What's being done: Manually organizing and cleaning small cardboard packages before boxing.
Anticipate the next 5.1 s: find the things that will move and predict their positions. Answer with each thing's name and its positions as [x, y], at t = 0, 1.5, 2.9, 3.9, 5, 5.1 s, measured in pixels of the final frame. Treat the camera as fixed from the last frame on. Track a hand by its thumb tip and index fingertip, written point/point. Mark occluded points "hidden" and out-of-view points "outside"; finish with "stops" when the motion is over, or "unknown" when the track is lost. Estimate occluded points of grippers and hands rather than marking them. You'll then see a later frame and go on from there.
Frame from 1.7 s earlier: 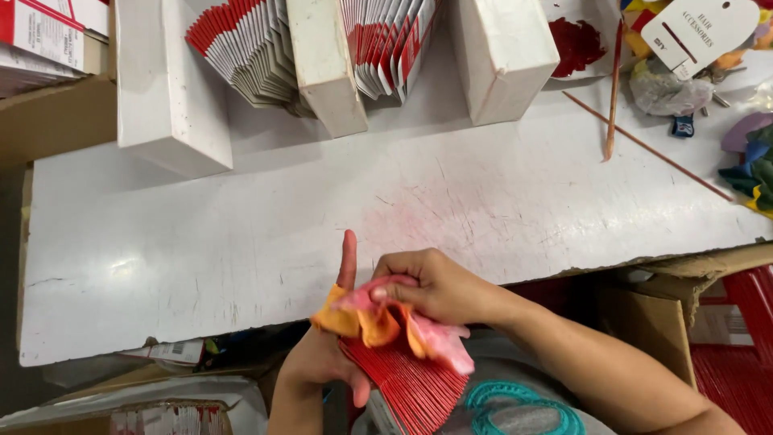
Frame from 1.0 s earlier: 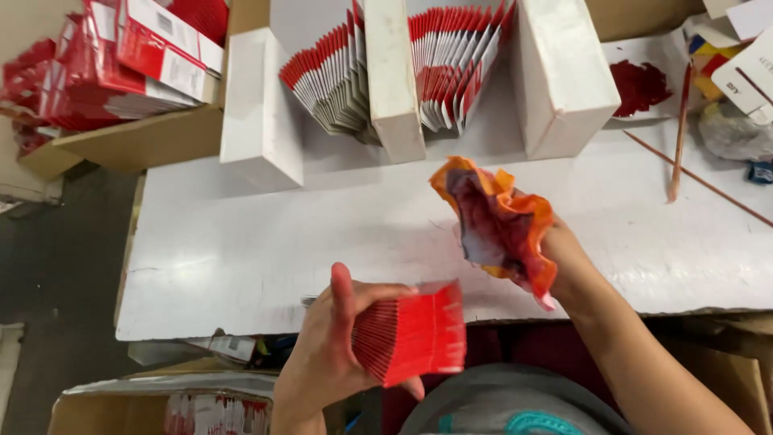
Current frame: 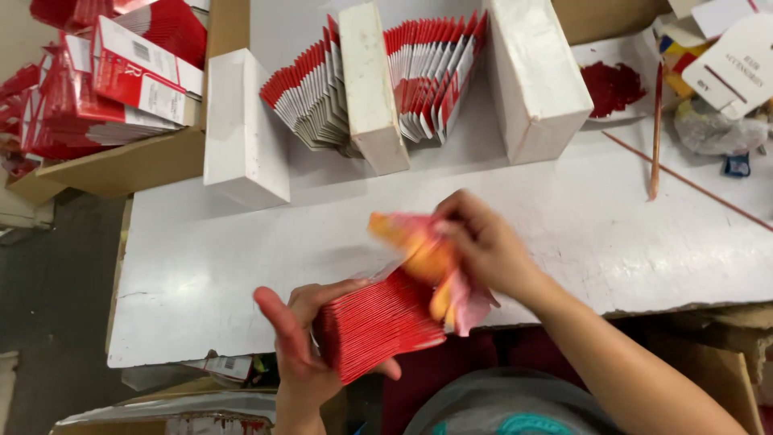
orange and pink stained cloth: [435, 263] [494, 221] stops
stack of flat red cartons: [380, 324] [751, 366] outside hidden hidden hidden
stack of flat red cartons: [431, 73] [431, 73] [431, 73] [431, 73] [433, 108] [436, 109]
right hand: [434, 241]/[435, 229] outside outside [417, 59]/[433, 16] [391, 67]/[394, 71] [394, 67]/[394, 74]

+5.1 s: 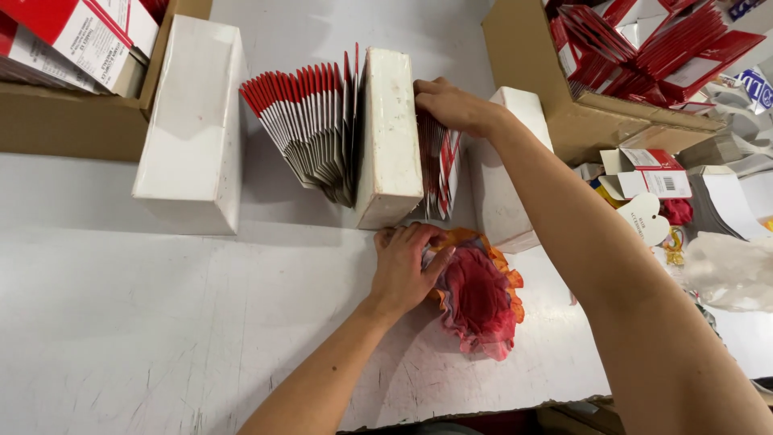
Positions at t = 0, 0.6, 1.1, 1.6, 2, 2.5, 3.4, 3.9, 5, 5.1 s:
orange and pink stained cloth: [478, 294] [478, 294] [478, 294] [478, 294] [478, 294] [478, 294] [453, 301] [411, 341] [441, 366] [453, 328]
stack of flat red cartons: [438, 160] [457, 171] [470, 342] [419, 402] [408, 375] [421, 392] [378, 361] [288, 395] [384, 362] [381, 370]
left hand: [451, 250]/[443, 238] [455, 253]/[448, 235] [466, 411]/[406, 246] outside/[348, 363] outside/[343, 356] outside/[422, 364] [436, 426]/[406, 331] [436, 405]/[417, 351] [428, 402]/[412, 351] [425, 402]/[409, 352]
right hand: [420, 99]/[406, 103] [450, 134]/[447, 97] outside/[671, 401] outside/[467, 321] outside/[459, 312] [460, 430]/[471, 340] [514, 303]/[512, 297] [451, 388]/[445, 348] [460, 374]/[467, 372] [473, 340]/[477, 340]

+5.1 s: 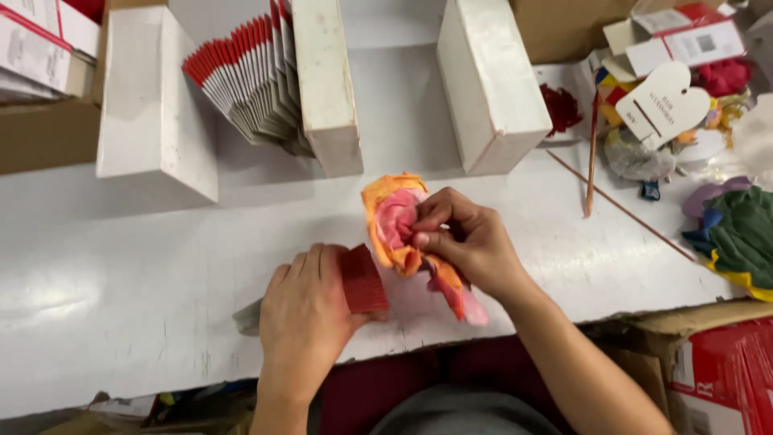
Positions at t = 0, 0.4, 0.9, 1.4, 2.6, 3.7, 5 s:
orange and pink stained cloth: [408, 239] [366, 229] [401, 250] [355, 268] [475, 253] [370, 315] [399, 341]
stack of flat red cartons: [344, 284] [347, 298] [347, 297] [351, 327] [397, 390] [424, 381] [432, 423]
left hand: [374, 302]/[343, 260] [382, 319]/[344, 264] [375, 322]/[341, 266] [377, 308]/[326, 282] [374, 434]/[377, 326] [395, 369]/[385, 315] [366, 335]/[403, 290]
right hand: [411, 242]/[415, 241] [379, 228]/[386, 224] [409, 235]/[406, 231] [377, 291]/[385, 283] [451, 232]/[453, 210] [399, 327]/[393, 310] [422, 354]/[410, 323]

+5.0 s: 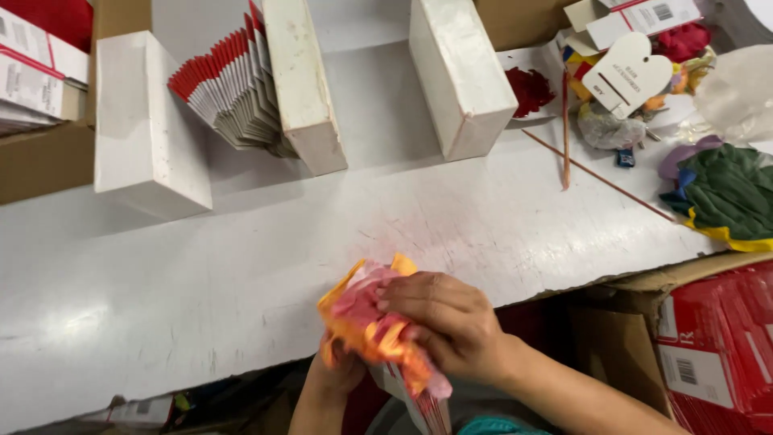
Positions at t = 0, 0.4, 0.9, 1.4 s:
orange and pink stained cloth: [374, 320] [393, 295] [368, 247] [446, 173]
stack of flat red cartons: [417, 401] [457, 390] [429, 345] [401, 305]
left hand: [348, 320]/[386, 276] [409, 293]/[414, 246] [387, 308]/[407, 266] [377, 321]/[410, 244]
right hand: [399, 332]/[385, 303] [404, 307]/[402, 283] [404, 232]/[398, 226] [453, 195]/[432, 183]

